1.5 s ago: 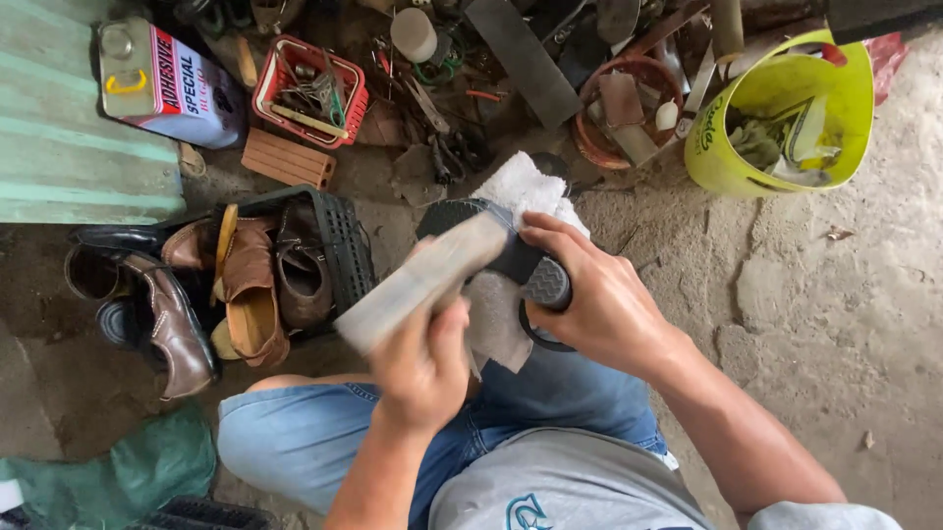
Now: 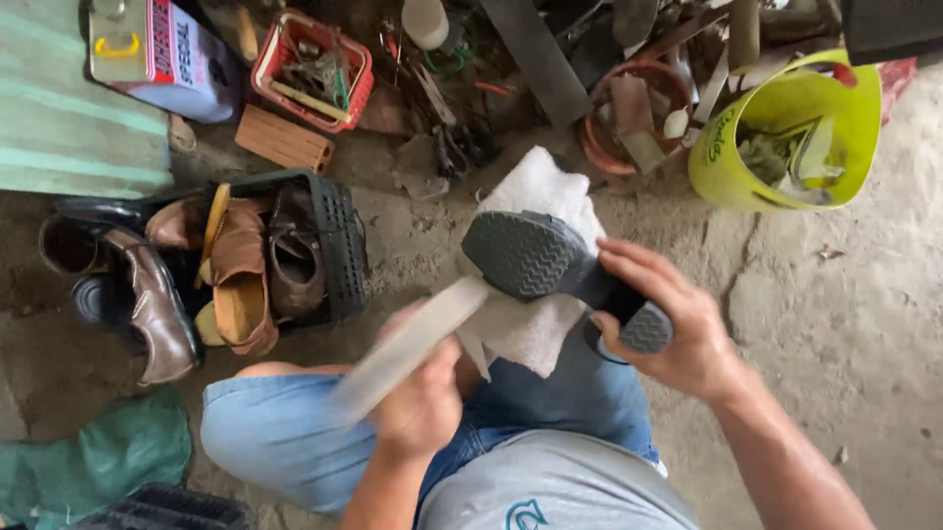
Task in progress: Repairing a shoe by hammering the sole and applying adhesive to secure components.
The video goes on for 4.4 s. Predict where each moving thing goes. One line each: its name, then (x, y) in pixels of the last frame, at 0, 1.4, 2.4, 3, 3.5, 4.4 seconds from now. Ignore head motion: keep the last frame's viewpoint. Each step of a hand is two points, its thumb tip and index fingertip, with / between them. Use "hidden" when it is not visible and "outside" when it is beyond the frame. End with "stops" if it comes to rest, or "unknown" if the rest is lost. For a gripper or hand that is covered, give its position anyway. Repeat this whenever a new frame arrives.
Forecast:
hammer with wooden handle: (413, 353) (450, 221) (488, 266) (465, 293) (408, 299) (424, 286)
black block-heeled shoe: (572, 277) (537, 254) (535, 266) (535, 258) (545, 262) (497, 365)
left hand: (433, 354)/(414, 324) (450, 252)/(456, 235) (485, 305)/(479, 278) (470, 330)/(475, 329) (437, 317)/(451, 320) (475, 349)/(447, 271)
right hand: (598, 315)/(603, 255) (568, 298)/(563, 240) (554, 318)/(544, 240) (568, 322)/(565, 244) (564, 313)/(572, 247) (541, 468)/(546, 361)

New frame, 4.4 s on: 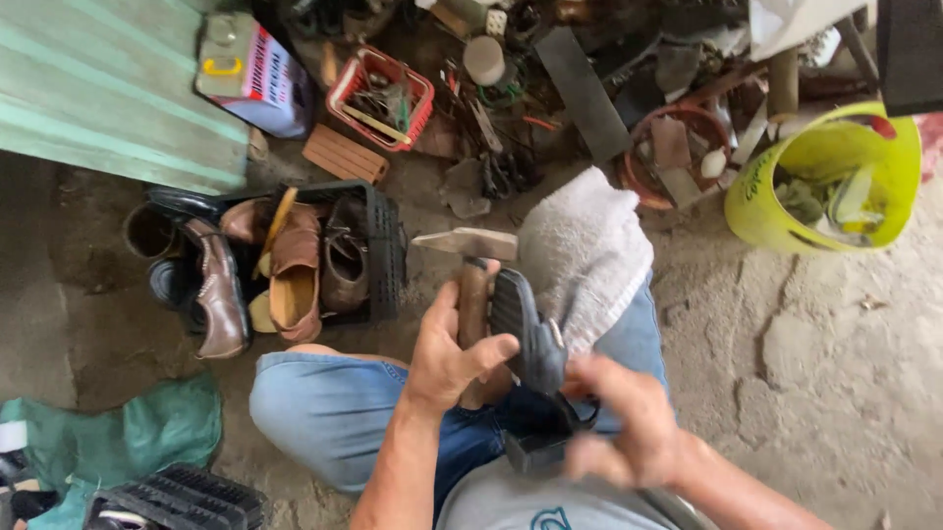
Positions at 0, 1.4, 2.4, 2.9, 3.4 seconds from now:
hammer with wooden handle: (471, 280) (470, 382) (451, 307) (447, 323) (220, 321)
black block-heeled shoe: (533, 358) (517, 368) (512, 369) (516, 385) (557, 319)
left hand: (514, 340)/(492, 271) (498, 380)/(502, 356) (477, 312)/(495, 308) (475, 330)/(483, 354) (254, 312)/(268, 284)
right hand: (569, 459)/(581, 356) (506, 272)/(472, 281) (504, 281)/(474, 275) (503, 294)/(475, 285) (614, 221)/(558, 169)

